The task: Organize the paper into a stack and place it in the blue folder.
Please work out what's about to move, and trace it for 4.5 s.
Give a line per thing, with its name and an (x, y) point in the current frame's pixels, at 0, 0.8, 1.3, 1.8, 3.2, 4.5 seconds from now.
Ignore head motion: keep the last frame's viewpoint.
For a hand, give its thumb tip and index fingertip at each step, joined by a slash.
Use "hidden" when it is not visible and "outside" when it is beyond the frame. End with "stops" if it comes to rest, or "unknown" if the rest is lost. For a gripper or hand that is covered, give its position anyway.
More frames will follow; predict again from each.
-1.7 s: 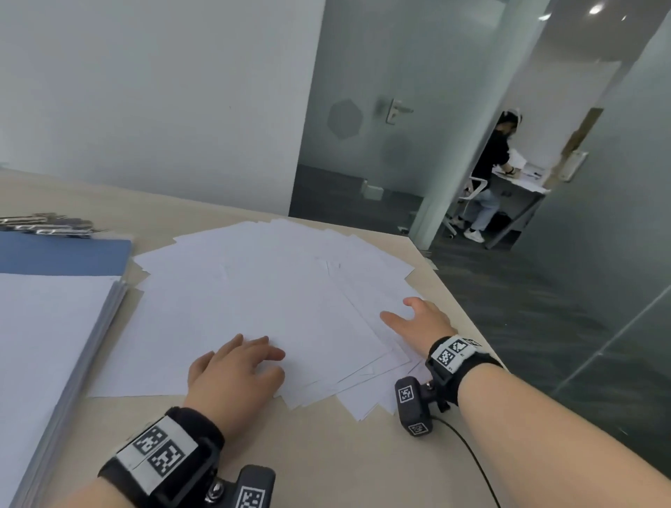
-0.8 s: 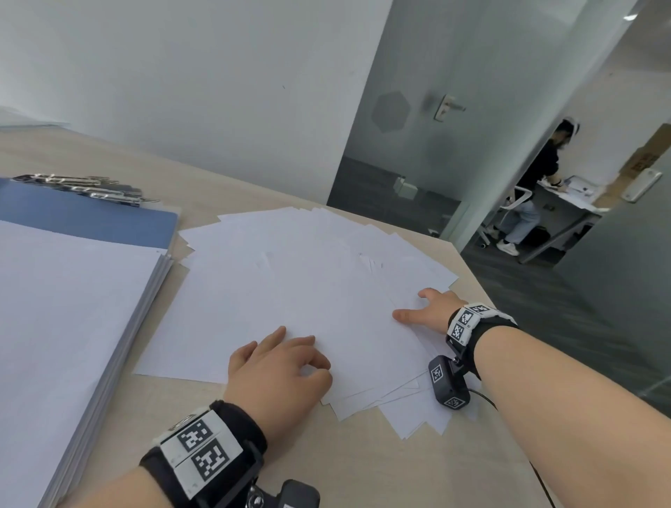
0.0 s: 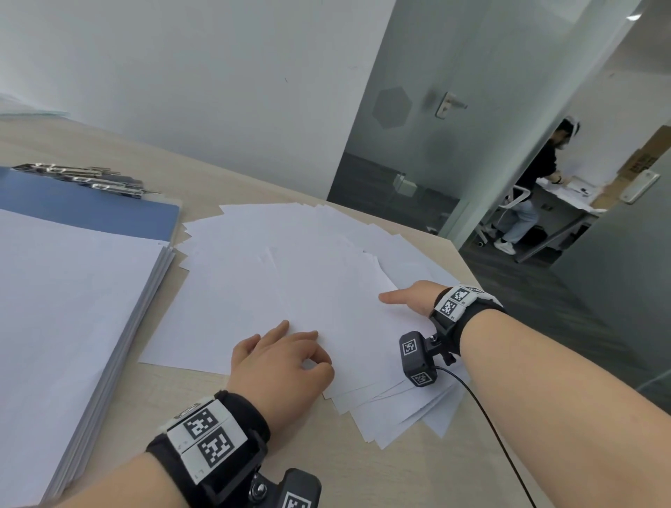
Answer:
bunch of white paper sheets: (335, 325) (353, 316) (406, 373) (378, 397) (378, 413) (400, 423)
left hand: (324, 361)/(332, 367) (308, 344)/(326, 325) (270, 291)/(237, 247) (193, 277)/(203, 282) (305, 349)/(306, 338) (356, 373)/(345, 384)
right hand: (381, 295)/(405, 299) (419, 320)/(417, 314) (505, 375)/(494, 357) (495, 384)/(486, 373) (493, 378)/(485, 365) (435, 411)/(437, 392)

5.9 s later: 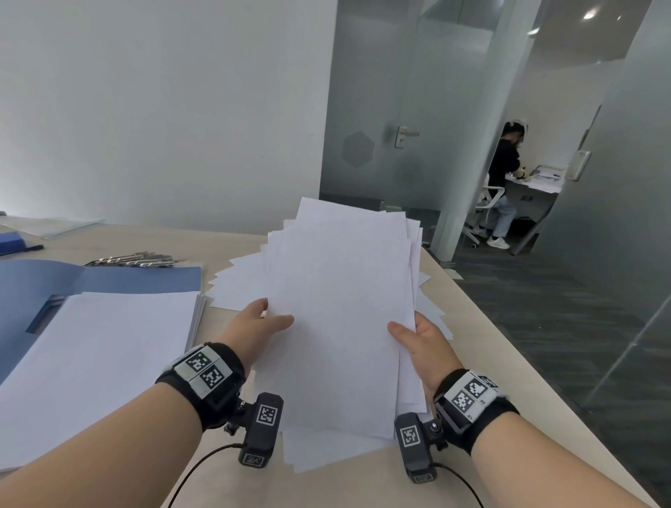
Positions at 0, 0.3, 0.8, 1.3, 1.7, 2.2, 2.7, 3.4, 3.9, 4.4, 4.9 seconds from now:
bunch of white paper sheets: (338, 325) (347, 280) (362, 271) (363, 304) (367, 308) (371, 303) (369, 308) (153, 353) (138, 364) stops
left hand: (293, 316)/(285, 306) (291, 290)/(299, 274) (302, 268)/(306, 249) (328, 282)/(306, 232) (338, 282)/(293, 212) (336, 318)/(324, 290) (303, 356)/(316, 343) (5, 399)/(38, 365) (14, 377)/(33, 344) (257, 354)/(267, 348) (318, 324)/(326, 318)
right hand: (391, 323)/(385, 316) (400, 297)/(395, 287) (409, 282)/(414, 280) (414, 275)/(424, 256) (424, 262)/(436, 237) (395, 316)/(397, 309) (387, 333)/(386, 328) (183, 348)/(173, 333) (219, 341)/(221, 337) (362, 340)/(357, 331) (414, 324)/(410, 326)

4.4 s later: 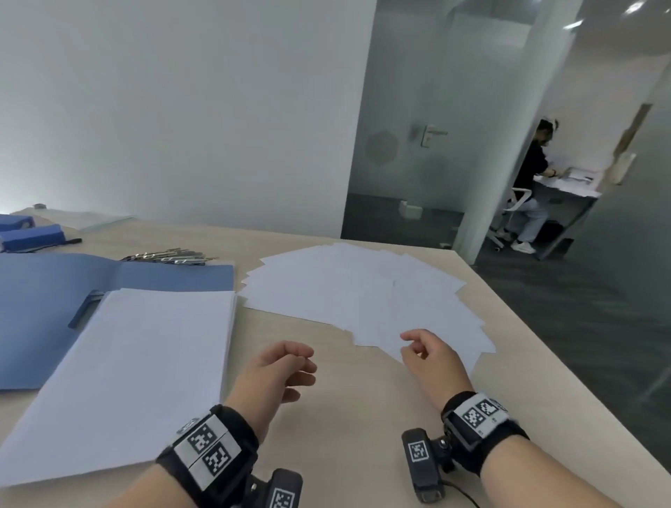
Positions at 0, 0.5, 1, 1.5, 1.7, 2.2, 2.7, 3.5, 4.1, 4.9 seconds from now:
bunch of white paper sheets: (398, 314) (398, 314) (398, 314) (407, 327) (409, 328) (414, 330) (410, 326) (404, 325) (397, 325) (383, 339)
left hand: (302, 364)/(310, 357) (356, 331)/(365, 325) (360, 319)/(371, 316) (371, 321)/(382, 313) (375, 321)/(386, 315) (356, 315)/(371, 307) (335, 304)/(337, 287) (349, 311)/(359, 309) (344, 309)/(352, 305) (340, 306)/(349, 303)
right hand: (403, 350)/(398, 341) (455, 335)/(451, 336) (389, 309)/(400, 291) (407, 313)/(417, 287) (410, 313)/(424, 297) (419, 306)/(416, 302) (436, 312)/(432, 310) (419, 298)/(424, 302) (410, 297)/(415, 302) (398, 308)/(392, 307)

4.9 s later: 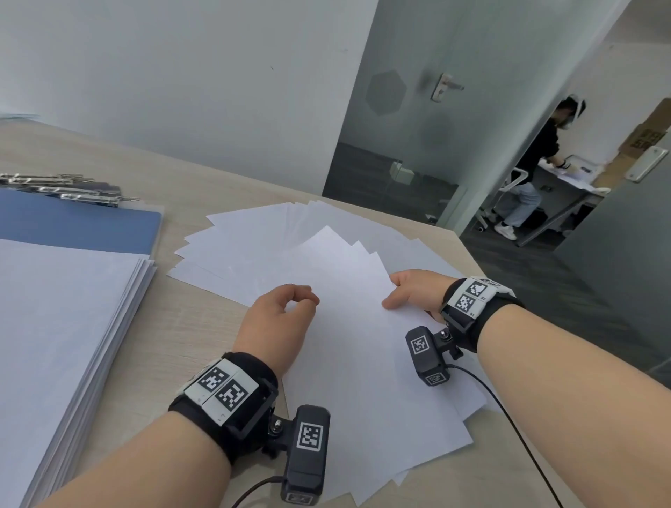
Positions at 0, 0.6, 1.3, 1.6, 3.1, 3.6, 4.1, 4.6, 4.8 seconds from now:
bunch of white paper sheets: (362, 361) (376, 325) (371, 311) (365, 299) (121, 301) (119, 320) (33, 298) stops
left hand: (305, 303)/(319, 300) (333, 327)/(337, 335) (367, 385)/(371, 300) (346, 408)/(350, 348) outside outside outside (235, 381)/(256, 366) (250, 341)/(274, 325)
right hand: (385, 308)/(377, 303) (487, 338)/(472, 323) (544, 413)/(535, 380) (475, 441)/(468, 410) (55, 405)/(52, 409) (52, 398)/(70, 395) (198, 388)/(192, 393) (423, 407)/(413, 406) (447, 396)/(433, 384)

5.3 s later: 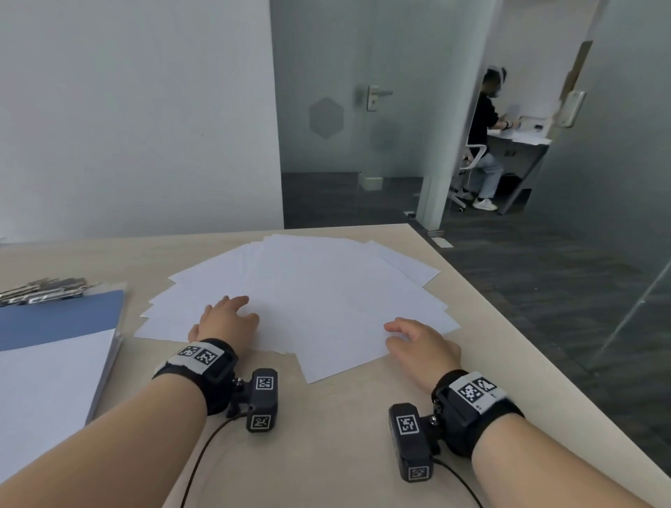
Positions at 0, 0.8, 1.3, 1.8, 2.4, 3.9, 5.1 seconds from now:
bunch of white paper sheets: (330, 302) (338, 302) (343, 376) (358, 437) (362, 434) (380, 433) (301, 338)
few loose white paper sheets: (215, 299) (231, 311) (212, 407) (228, 497) (250, 495) outside outside
left hand: (248, 316)/(246, 295) (282, 322)/(265, 297) (273, 417)/(250, 359) (243, 447)/(225, 429) (293, 385)/(269, 392) (303, 386)/(288, 376) (214, 355)/(208, 304)
right hand: (391, 335)/(383, 323) (382, 322)/(386, 301) (417, 409)/(410, 373) (434, 443)/(435, 413) (425, 450)/(433, 410) (429, 448)/(432, 404) (381, 338)/(380, 311)

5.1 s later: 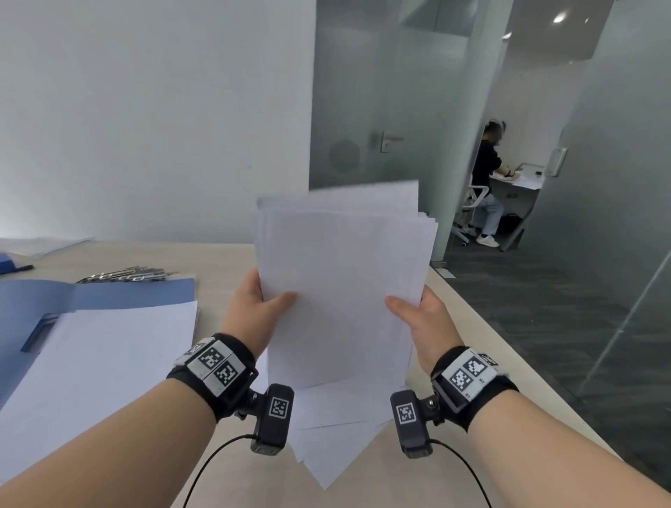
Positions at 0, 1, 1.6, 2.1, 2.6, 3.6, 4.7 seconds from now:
bunch of white paper sheets: (342, 293) (348, 302) (346, 304) (352, 305) (345, 305) (83, 379) (81, 385)
few loose white paper sheets: (330, 419) (330, 419) (330, 419) (330, 419) (330, 419) (330, 419) (312, 394)
left hand: (295, 296)/(289, 271) (310, 273)/(299, 241) (302, 260)/(291, 232) (300, 272)/(310, 274) (303, 320)/(300, 305) (7, 400)/(28, 365) (238, 373)/(235, 368)
right hand: (388, 300)/(388, 285) (403, 261)/(392, 265) (424, 219)/(405, 232) (391, 289)/(390, 275) (368, 339)/(367, 323) (166, 358)/(165, 344) (361, 359)/(378, 348)

